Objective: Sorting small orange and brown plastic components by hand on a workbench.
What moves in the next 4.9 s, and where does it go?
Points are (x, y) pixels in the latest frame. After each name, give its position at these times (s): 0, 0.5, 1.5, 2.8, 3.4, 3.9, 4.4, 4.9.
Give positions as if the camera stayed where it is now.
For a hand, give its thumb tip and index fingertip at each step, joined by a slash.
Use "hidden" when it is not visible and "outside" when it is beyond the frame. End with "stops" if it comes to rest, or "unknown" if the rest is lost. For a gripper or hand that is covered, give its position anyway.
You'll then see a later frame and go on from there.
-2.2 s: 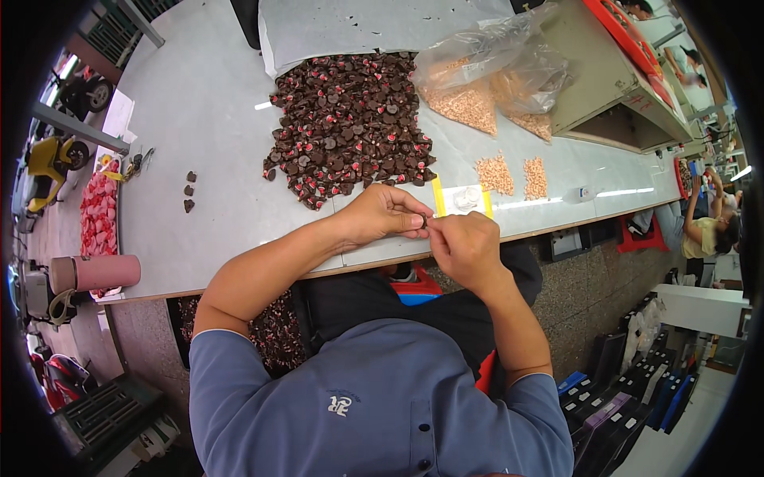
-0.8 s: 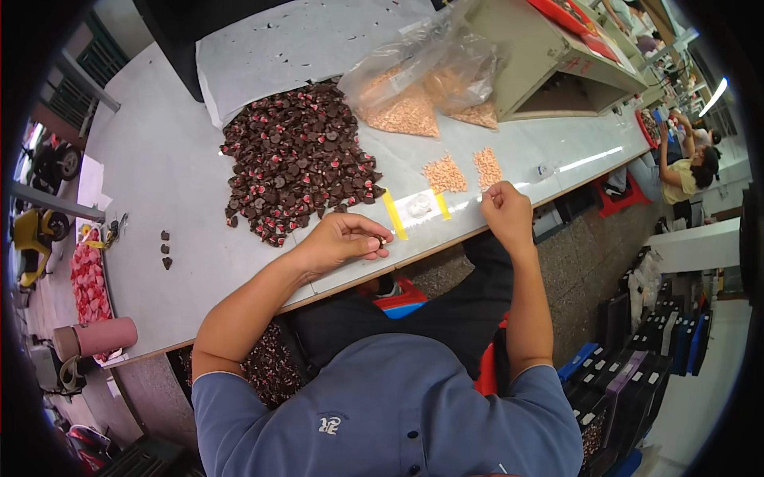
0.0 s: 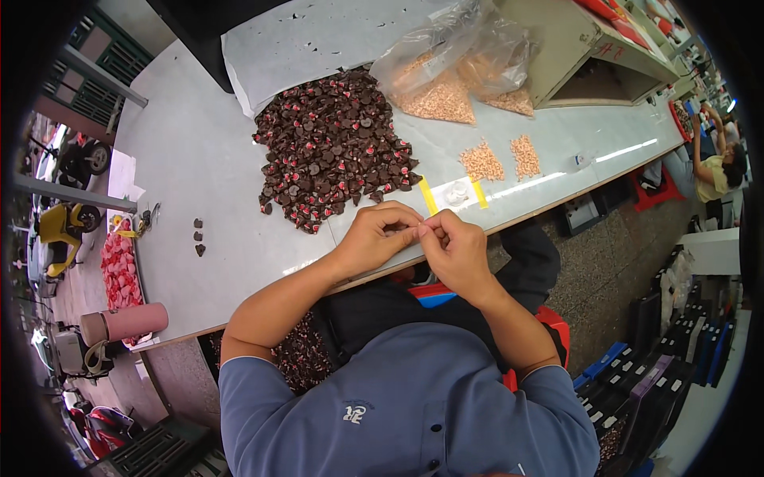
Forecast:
small brown plastic cone: (419, 229) (422, 254) (423, 241) (422, 232) (413, 236) (204, 230) stops
tiny orange plastic piece: (423, 224) (423, 249) (471, 194) (423, 230) (415, 233) hidden hidden hidden
left hand: (418, 233)/(421, 226) (419, 250)/(419, 254) (420, 241)/(430, 235) (416, 230)/(426, 225) (410, 233)/(419, 229) (256, 199)/(250, 185) (274, 213)/(263, 203) (276, 217)/(274, 205)
right hand: (428, 225)/(432, 227) (430, 251)/(433, 246) (481, 192)/(484, 189) (434, 224)/(440, 217) (483, 193)/(487, 186) (557, 176)/(555, 172) (543, 176)/(543, 174) (503, 187)/(504, 184)

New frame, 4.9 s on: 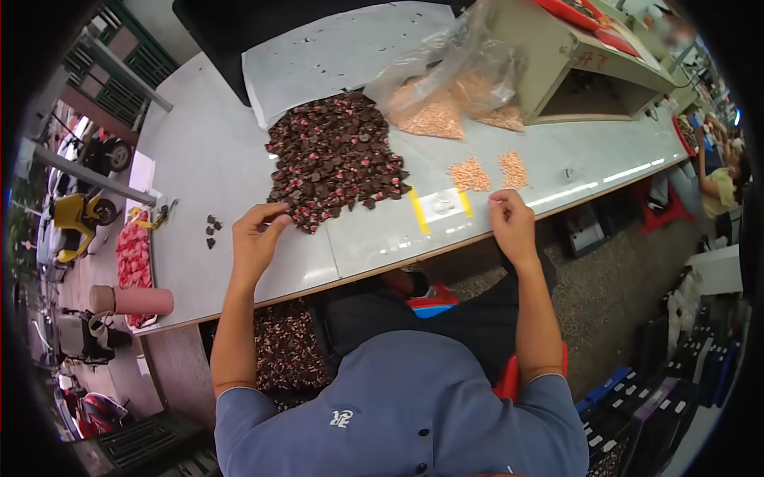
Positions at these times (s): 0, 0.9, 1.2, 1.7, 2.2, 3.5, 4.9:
small brown plastic cone: (288, 212) (405, 231) (404, 232) (406, 232) (405, 233) (414, 240) (411, 242)
tiny orange plastic piece: hidden hidden hidden (483, 202) (489, 204) (415, 235) (448, 215)
left hand: (284, 216)/(283, 205) (405, 235)/(411, 227) (403, 238)/(408, 229) (403, 238)/(409, 231) (403, 238)/(409, 230) (411, 243)/(415, 243) (412, 242)/(420, 239)
right hand: (495, 199)/(497, 197) (495, 204)/(483, 186) (488, 197)/(472, 177) (504, 218)/(489, 198) (510, 217)/(497, 202) (422, 240)/(424, 233) (455, 218)/(456, 215)

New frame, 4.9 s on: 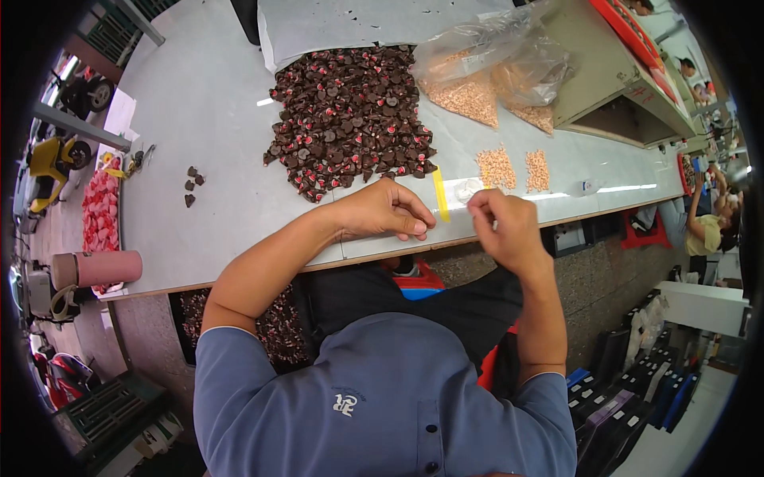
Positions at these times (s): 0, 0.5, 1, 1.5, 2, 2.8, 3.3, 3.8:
small brown plastic cone: (425, 227) (430, 218) (429, 213) (427, 212) (426, 210) (420, 212) (420, 219) (427, 219)
tiny orange plastic piece: (469, 205) (480, 189) (460, 201) (431, 209) (427, 209) (421, 212) (421, 220) hidden
tiny orange plastic piece: hidden hidden hidden hidden hidden (536, 188) (503, 201) (431, 211)
left hand: (426, 227)/(431, 223) (427, 216)/(436, 212) (424, 210)/(434, 207) (423, 208)/(432, 205) (421, 207)/(431, 200) (420, 210)/(424, 205) (420, 216)/(425, 214) (421, 215)/(425, 217)
right hand: (476, 209)/(479, 206) (490, 190)/(493, 187) (471, 204)/(472, 201) (443, 212)/(444, 208) (459, 203)/(461, 198) (539, 191)/(543, 192) (514, 201)/(518, 198) (438, 214)/(439, 204)

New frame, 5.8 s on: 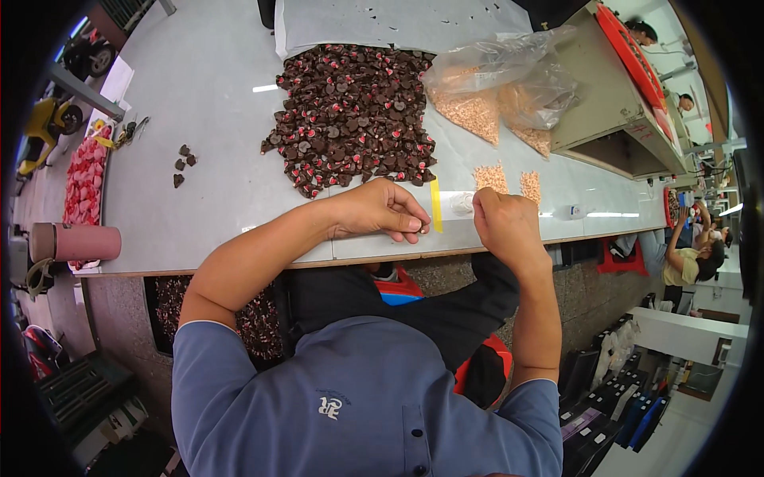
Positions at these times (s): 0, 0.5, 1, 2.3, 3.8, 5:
small brown plastic cone: (421, 229) (426, 223) (422, 222) hidden (191, 158) (191, 158)
small brown plastic cone: hidden hidden hidden hidden (411, 225) (427, 232)
tiny orange plastic piece: (474, 203) (430, 220) (422, 220) hidden hidden hidden
tiny orange plastic piece: hidden hidden hidden hidden (494, 216) (429, 230)
left hand: (420, 225)/(426, 221) (418, 219)/(425, 216) (416, 220)/(424, 218) (248, 132)/(247, 122) (407, 230)/(415, 219) (423, 233)/(428, 227)
right hand: (481, 204)/(485, 204) (440, 221)/(443, 220) (435, 216)/(441, 212) (522, 196)/(521, 199) (498, 222)/(500, 217) (430, 229)/(434, 231)

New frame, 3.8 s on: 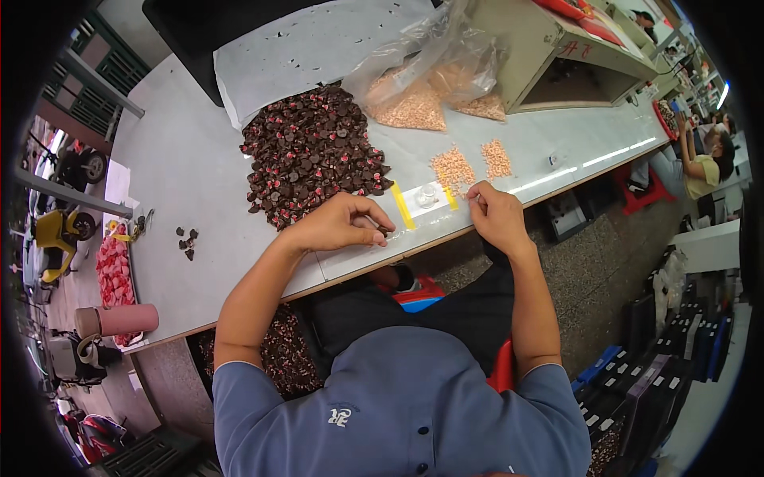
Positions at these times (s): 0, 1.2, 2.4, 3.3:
small brown plastic cone: (383, 233) (401, 234) (397, 252) (397, 245)
tiny orange plastic piece: (469, 197) (403, 231) (398, 246) (422, 229)
left hand: (380, 238)/(387, 226) (397, 236)/(401, 230) (394, 247)/(396, 249) (396, 243)/(399, 240)
right hand: (475, 201)/(476, 196) (404, 231)/(408, 231) (406, 247)/(408, 243) (428, 229)/(428, 226)

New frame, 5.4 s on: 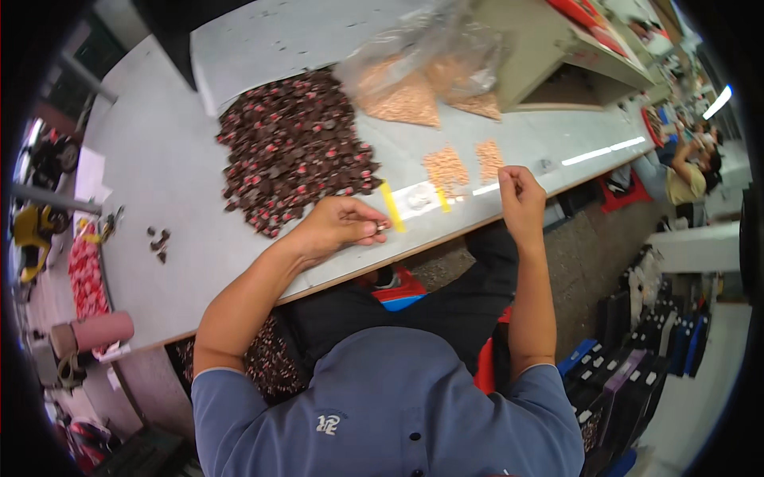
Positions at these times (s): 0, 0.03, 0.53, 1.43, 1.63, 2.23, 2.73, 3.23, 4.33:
small brown plastic cone: (380, 228) (378, 227) (378, 229) (379, 235) (388, 238) (387, 250) (387, 251) (388, 243) (387, 236)
tiny orange plastic piece: hidden hidden hidden (484, 182) (474, 196) (389, 242) (403, 237) (434, 193) (389, 230)
left hand: (377, 227)/(382, 220) (376, 228)/(381, 221) (375, 230)/(379, 222) (376, 233)/(380, 227) (383, 236)/(389, 230) (384, 243)/(385, 245) (387, 245)/(390, 246) (387, 241)/(395, 234) (383, 233)/(391, 228)
right hand: (501, 177)/(499, 177) (507, 176)/(506, 176) (488, 184)/(493, 185) (486, 181)/(493, 182) (472, 198)/(476, 198) (394, 241)/(398, 236) (409, 237)/(412, 233) (445, 194)/(446, 191) (398, 230)/(401, 226)

